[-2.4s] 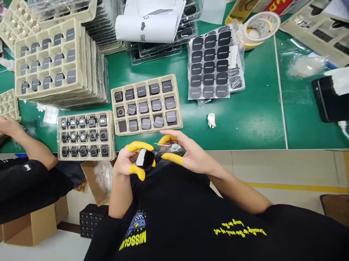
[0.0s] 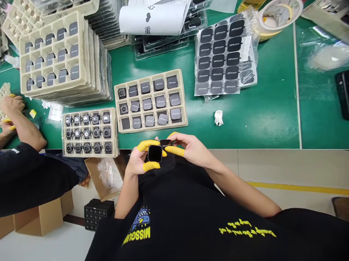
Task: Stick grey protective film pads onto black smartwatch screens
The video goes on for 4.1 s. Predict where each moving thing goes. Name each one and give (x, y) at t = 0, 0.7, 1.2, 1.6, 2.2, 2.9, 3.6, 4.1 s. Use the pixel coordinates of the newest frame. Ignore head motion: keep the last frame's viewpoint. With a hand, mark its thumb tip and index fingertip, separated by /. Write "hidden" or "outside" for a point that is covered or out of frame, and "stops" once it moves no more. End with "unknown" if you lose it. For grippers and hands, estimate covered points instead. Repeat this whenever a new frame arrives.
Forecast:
black smartwatch body: (155, 153) (158, 152) (162, 155) (159, 150) (141, 148) (143, 149) stops
clear plastic backing sheet: (167, 154) (170, 155) (171, 157) (167, 157) (157, 159) (155, 163) stops
grey protective film pad: (166, 144) (167, 145) (168, 144) (168, 143) (181, 156) (135, 156) stops
left hand: (157, 171)/(158, 145) (162, 169)/(161, 143) (167, 173)/(165, 147) (163, 165)/(161, 141) (147, 166)/(144, 137) (151, 169)/(147, 137) stops
right hand: (163, 150)/(163, 146) (172, 142)/(171, 141) (169, 145)/(173, 145) (176, 140)/(172, 143) (185, 153)/(189, 155) (140, 154)/(150, 151) stops

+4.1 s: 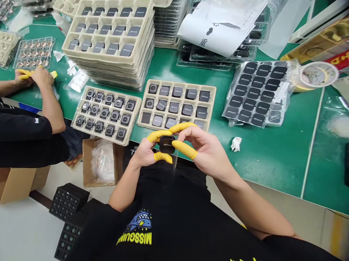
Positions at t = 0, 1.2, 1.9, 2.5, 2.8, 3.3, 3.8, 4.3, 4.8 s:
black smartwatch body: (166, 144) (168, 145) (165, 147) (145, 117) stops
black smartwatch body: (149, 103) (149, 103) (149, 103) (149, 103) (149, 103) (151, 104) (153, 106) (141, 158) (163, 170)
clear plastic backing sheet: (171, 162) (171, 165) (168, 164) (139, 163) (132, 165) (131, 163) (127, 161) hidden hidden
grey protective film pad: (168, 144) (169, 145) (165, 146) (145, 117) stops
left hand: (167, 166)/(170, 134) (173, 166)/(173, 135) (167, 160)/(167, 136) (130, 153)/(128, 139) (119, 156)/(117, 145) (119, 158)/(121, 147) (125, 153)/(123, 141) (143, 157)/(148, 152) (166, 179)/(164, 152)
right hand: (174, 142)/(178, 146) (172, 143)/(176, 143) (162, 138)/(168, 141) (151, 114)/(150, 115) (145, 118)/(146, 117) (152, 104)/(153, 101) (149, 108)/(151, 104) (143, 157)/(149, 150) (162, 163)/(165, 161)

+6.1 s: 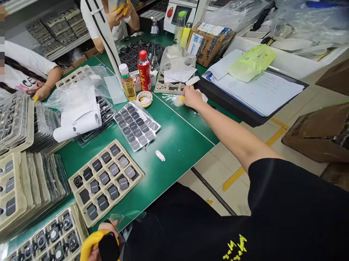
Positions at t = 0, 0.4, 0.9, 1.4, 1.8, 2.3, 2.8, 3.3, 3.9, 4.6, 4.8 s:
small white wiping cloth: (160, 155) (161, 155) (137, 223) (124, 233) (115, 242) (116, 246) (119, 239) (128, 241) outside outside (124, 247)
black smartwatch body: hidden (120, 223) (126, 230) (127, 243) (125, 245) (125, 248) (121, 252) (119, 250) (120, 246) (119, 245) (118, 250)
clear plastic backing sheet: hidden (134, 226) (135, 243) (137, 255) outside outside outside outside outside outside outside
right hand: (182, 95)/(182, 93) (163, 156)/(163, 152) (144, 220)/(133, 228) (133, 238)/(120, 252) (123, 244)/(115, 252) (124, 242)/(116, 253) (126, 234)/(116, 250) (131, 238)/(129, 247) (125, 254)/outside (124, 259)/outside (131, 243)/(128, 253)

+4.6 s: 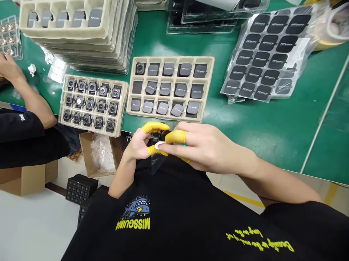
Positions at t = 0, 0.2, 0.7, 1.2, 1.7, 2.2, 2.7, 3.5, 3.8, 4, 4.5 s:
small white wiping cloth: (159, 146) (176, 142) (169, 128) (155, 134) (153, 141) (254, 109) (261, 119) stops
black smartwatch body: (164, 136) (159, 138) (161, 139) (158, 137) (157, 134) (152, 139) (163, 142) (153, 145) (155, 146) (158, 145) (166, 146)
clear plastic backing sheet: (157, 159) (159, 153) (161, 155) (160, 159) (158, 156) (155, 152) (164, 151) (160, 140) (164, 138) (164, 138) (168, 137)
grey protective film pad: hidden hidden hidden hidden hidden hidden hidden (158, 125) (163, 128) (161, 126) (166, 124)
left hand: (164, 162)/(166, 131) (160, 158)/(159, 127) (161, 158)/(160, 126) (164, 152)/(162, 126) (159, 154)/(155, 126) (153, 155)/(147, 128) (164, 161)/(160, 130) (157, 163)/(151, 136) (161, 163)/(155, 136) (163, 164)/(156, 137) (171, 160)/(164, 136)
right hand: (173, 147)/(161, 148) (186, 145)/(173, 147) (176, 134)/(165, 132) (167, 135)/(158, 134) (162, 144)/(150, 142) (249, 115)/(252, 113) (182, 134)/(185, 119) (160, 132)/(160, 129) (161, 131)/(164, 132) (162, 130)/(161, 132) (171, 126)/(168, 120)

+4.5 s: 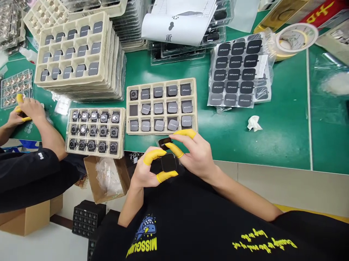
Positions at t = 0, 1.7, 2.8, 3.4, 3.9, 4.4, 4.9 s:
black smartwatch body: (168, 163) (164, 157) (159, 160) (152, 155) (153, 151) stops
clear plastic backing sheet: (169, 154) hidden (167, 148) (162, 152) hidden hidden hidden
grey protective film pad: (165, 142) (171, 144) (167, 146) (178, 144) (187, 143) (153, 152) (152, 152)
left hand: (176, 177)/(166, 153) (163, 157)/(161, 146) (165, 178)/(156, 151) (159, 169)/(148, 147) (160, 166)/(147, 144) (165, 167)/(150, 143) (165, 168)/(149, 143)
right hand: (170, 143)/(166, 138) (167, 140)/(173, 141) (173, 149)/(172, 148) (182, 147)/(184, 146) (192, 141)/(197, 140) (155, 147)/(161, 148) (154, 147)/(160, 149)

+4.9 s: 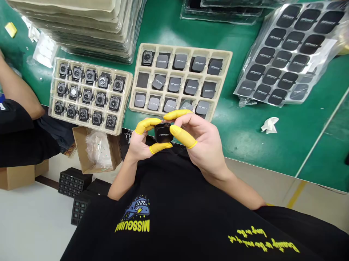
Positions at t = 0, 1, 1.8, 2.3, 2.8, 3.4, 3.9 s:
right hand: (169, 128)/(173, 132) (167, 130)/(171, 133) (167, 129)/(170, 133) (167, 129)/(170, 132) (166, 128)/(169, 131) (155, 142)/(164, 132) (158, 127)/(168, 138)

